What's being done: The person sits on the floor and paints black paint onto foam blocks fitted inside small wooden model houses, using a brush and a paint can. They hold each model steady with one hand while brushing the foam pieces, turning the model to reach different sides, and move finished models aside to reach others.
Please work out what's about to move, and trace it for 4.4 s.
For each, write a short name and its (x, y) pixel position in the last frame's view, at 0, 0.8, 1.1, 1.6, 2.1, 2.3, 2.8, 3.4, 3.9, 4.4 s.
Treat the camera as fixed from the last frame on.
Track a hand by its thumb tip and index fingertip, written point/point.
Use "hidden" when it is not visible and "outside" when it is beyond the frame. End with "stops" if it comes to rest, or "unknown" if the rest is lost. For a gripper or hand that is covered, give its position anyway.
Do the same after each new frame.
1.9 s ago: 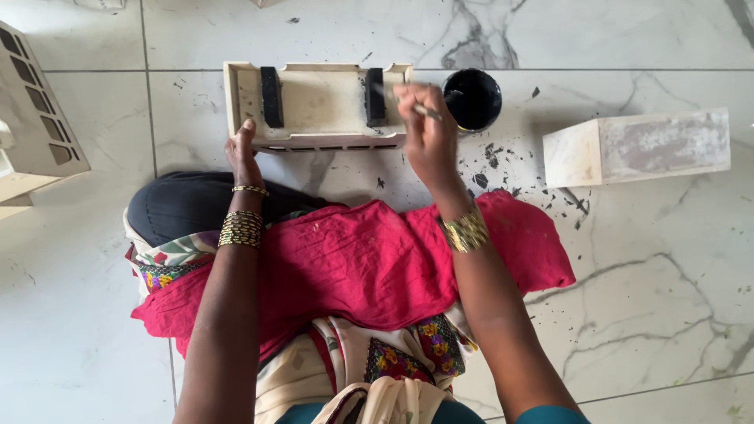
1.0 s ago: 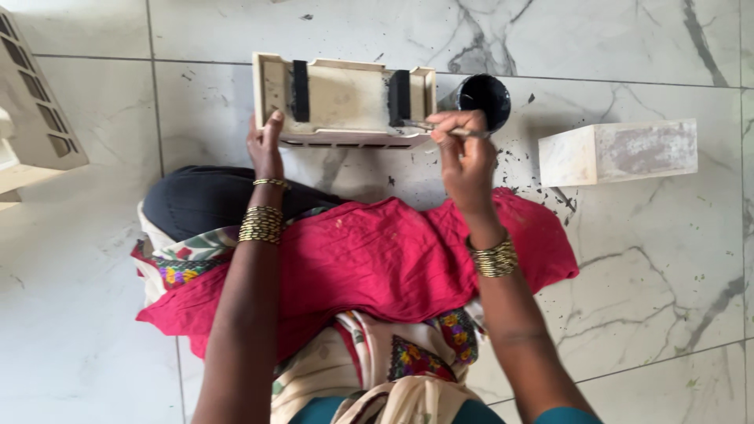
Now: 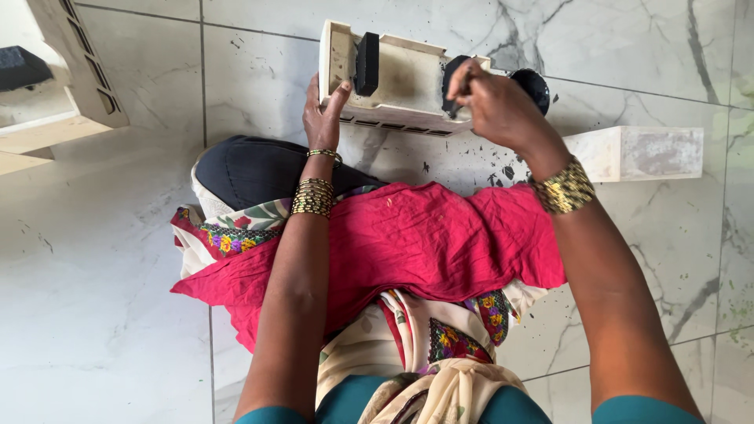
thin paintbrush: (456, 97) (516, 59) (522, 110) (535, 123) (481, 81) (432, 45) (436, 64) (491, 111) (602, 114) (644, 127)
cream wooden model with two black blocks: (403, 80) (402, 80) (402, 80) (397, 81) (398, 85) (398, 85) (401, 83) (403, 83) (419, 58) (428, 34)
left hand: (345, 85)/(325, 70) (339, 84)/(324, 69) (338, 84)/(325, 69) (336, 86)/(322, 72) (307, 80)/(308, 78) (312, 78)/(313, 74) (323, 77)/(327, 79) (321, 75)/(325, 77) (400, 31)/(369, 30) (462, 10)/(415, 3)
right hand: (470, 91)/(460, 88) (518, 51)/(521, 50) (519, 109)/(527, 108) (531, 119)/(539, 119) (477, 81)/(482, 78) (424, 45)/(429, 46) (433, 68)/(436, 69) (491, 114)/(500, 111) (604, 119)/(622, 118) (647, 130)/(662, 133)

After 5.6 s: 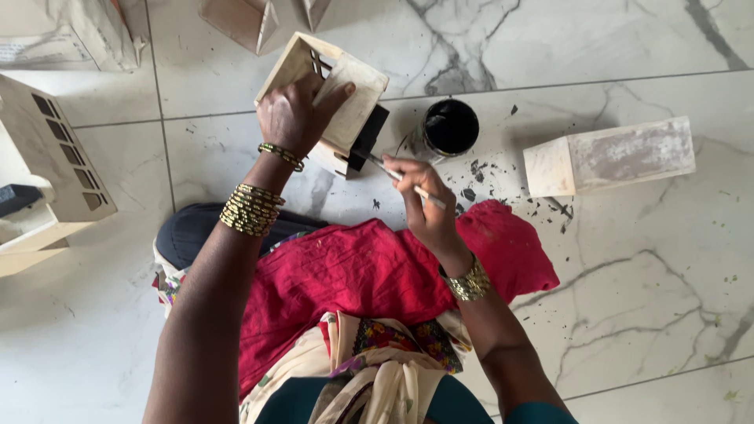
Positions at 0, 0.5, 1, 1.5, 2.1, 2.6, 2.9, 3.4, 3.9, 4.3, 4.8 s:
thin paintbrush: (403, 179) (410, 178) (441, 145) (446, 176) (494, 205) (457, 181) (410, 135) (384, 170) (393, 171) (407, 159) (397, 175)
cream wooden model with two black blocks: (330, 102) (330, 103) (330, 104) (330, 104) (318, 83) (321, 132) (318, 141) stops
left hand: (350, 90)/(321, 97) (350, 90)/(320, 96) (351, 91)/(323, 98) (353, 89)/(325, 95) (257, 50)/(262, 64) (227, 131)/(252, 131) (228, 139)/(255, 141) (222, 139)/(258, 133) (230, 146)/(255, 141) (231, 145)/(254, 139) (237, 142)/(257, 144)
right hand: (402, 174)/(402, 180) (401, 172)/(405, 183) (436, 146)/(440, 149) (444, 181)/(449, 185) (495, 208)/(508, 210) (453, 180)/(467, 184) (408, 136)/(417, 136) (383, 174)/(379, 177) (392, 171)/(392, 172) (404, 159)/(405, 159) (390, 171)/(387, 171)

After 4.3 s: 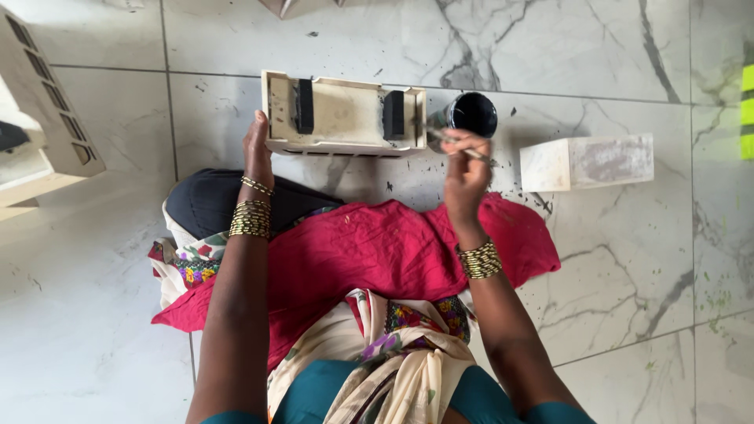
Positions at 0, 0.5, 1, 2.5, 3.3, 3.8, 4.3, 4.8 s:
thin paintbrush: (454, 143) (440, 157) (349, 93) (374, 141) (368, 127) (371, 151) (441, 145) (453, 154)
left hand: (258, 110)/(274, 107) (263, 108)/(277, 113) (266, 106)/(281, 116) (266, 108)/(280, 115) (252, 119)/(261, 115) (254, 122)/(262, 114) (259, 117)/(269, 114) (265, 117)/(275, 115)
right hand: (450, 142)/(453, 142) (432, 153)/(431, 152) (353, 99)/(352, 103) (368, 142)/(367, 147) (368, 129)/(371, 132) (366, 150)/(371, 149) (437, 140)/(438, 147) (449, 153)/(447, 156)

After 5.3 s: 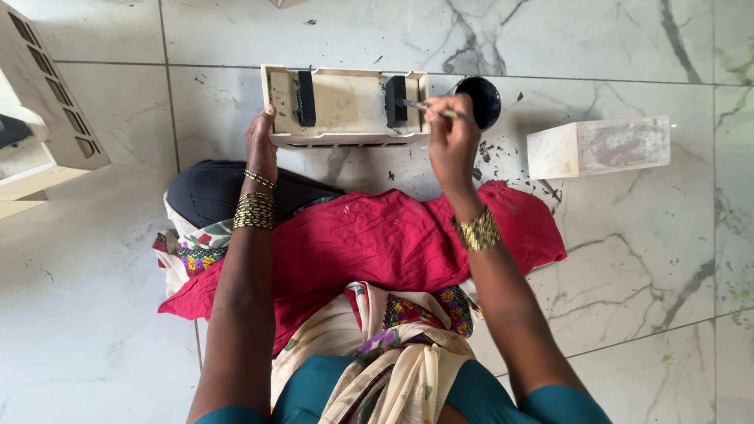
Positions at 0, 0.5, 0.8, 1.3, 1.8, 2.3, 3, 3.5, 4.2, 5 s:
thin paintbrush: (432, 108) (434, 138) (505, 130) (463, 96) (507, 116) (482, 124) (495, 125) (499, 127) (492, 126) (492, 121)
cream wooden model with two black blocks: (346, 105) (345, 107) (343, 107) (360, 91) (335, 93) (324, 89) (324, 69) (348, 60) (366, 40) (365, 31)
left hand: (267, 108)/(277, 105) (267, 109)/(278, 108) (259, 108)/(275, 103) (323, 82)/(298, 81) (255, 83)/(263, 86) (215, 124)/(242, 128) (330, 97)/(325, 103) (324, 110)/(298, 83) (352, 108)/(326, 97) (80, 114)/(67, 166)
right hand: (433, 107)/(432, 114) (433, 138)/(432, 144) (491, 124)/(499, 122) (466, 102)/(462, 98) (505, 117)/(514, 116) (480, 124)/(488, 123) (499, 127)/(504, 126) (503, 128)/(509, 128) (497, 129)/(502, 128) (499, 122)/(507, 123)

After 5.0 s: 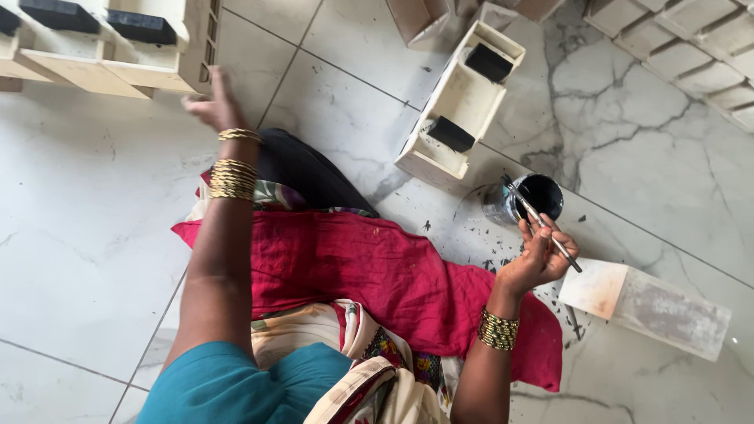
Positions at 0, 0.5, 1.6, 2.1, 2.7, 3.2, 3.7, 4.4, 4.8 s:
thin paintbrush: (542, 225) (533, 221) (513, 217) (420, 74) (416, 112) (343, 64) (324, 58) (367, 95) (304, 80)
cream wooden model with two black blocks: (159, 35) (154, 21) (302, 73) (332, 81) (339, 80) (348, 89) (350, 91) (330, 77) (318, 76)
left hand: (209, 54)/(175, 87) (154, 39)/(127, 69) (234, 80)/(244, 64) (261, 77)/(270, 74) (272, 75)/(284, 72) (282, 76)/(293, 71) (284, 75)/(295, 72) (287, 69)/(291, 71) (288, 66)/(292, 66)
right hand: (548, 228)/(556, 234) (537, 220)/(545, 224) (516, 219)/(524, 222) (418, 77)/(420, 77) (415, 110)/(418, 111) (343, 70)/(343, 70) (328, 63)/(327, 65) (364, 102)/(376, 99) (320, 84)/(294, 71)

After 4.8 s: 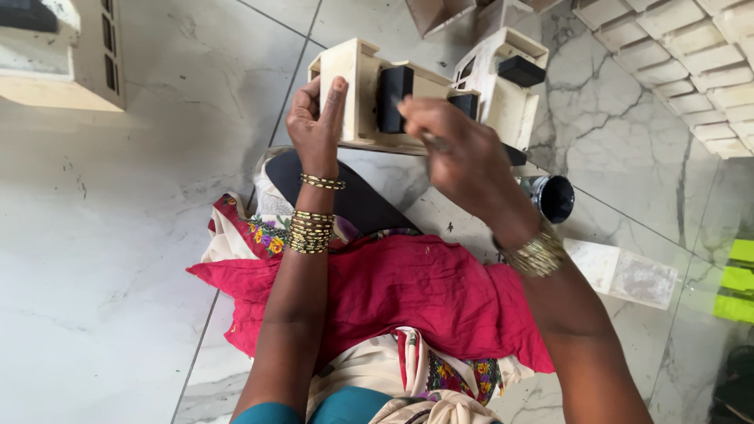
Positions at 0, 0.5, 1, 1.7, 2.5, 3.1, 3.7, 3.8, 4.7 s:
thin paintbrush: (422, 127) (476, 155) (448, 144) (445, 145) (595, 211) (513, 164) (576, 204) (563, 199) (618, 209)
cream wooden model with two black blocks: (504, 100) (504, 100) (504, 100) (504, 100) (504, 100) (504, 100) (504, 100) (502, 115) (485, 129)
left hand: (337, 81)/(331, 76) (322, 82)/(324, 83) (292, 84)/(304, 88) (290, 87)/(305, 91) (282, 59)/(291, 59) (304, 70)/(297, 68) (463, 146)/(463, 140) (462, 149)/(461, 144) (416, 165)/(420, 146)
right hand: (433, 129)/(420, 121) (465, 164)/(483, 158) (444, 151)/(457, 151) (437, 150)/(443, 153) (592, 213)/(606, 216) (512, 164)/(511, 160) (576, 208)/(583, 209) (556, 203)/(562, 204) (624, 213)/(626, 217)

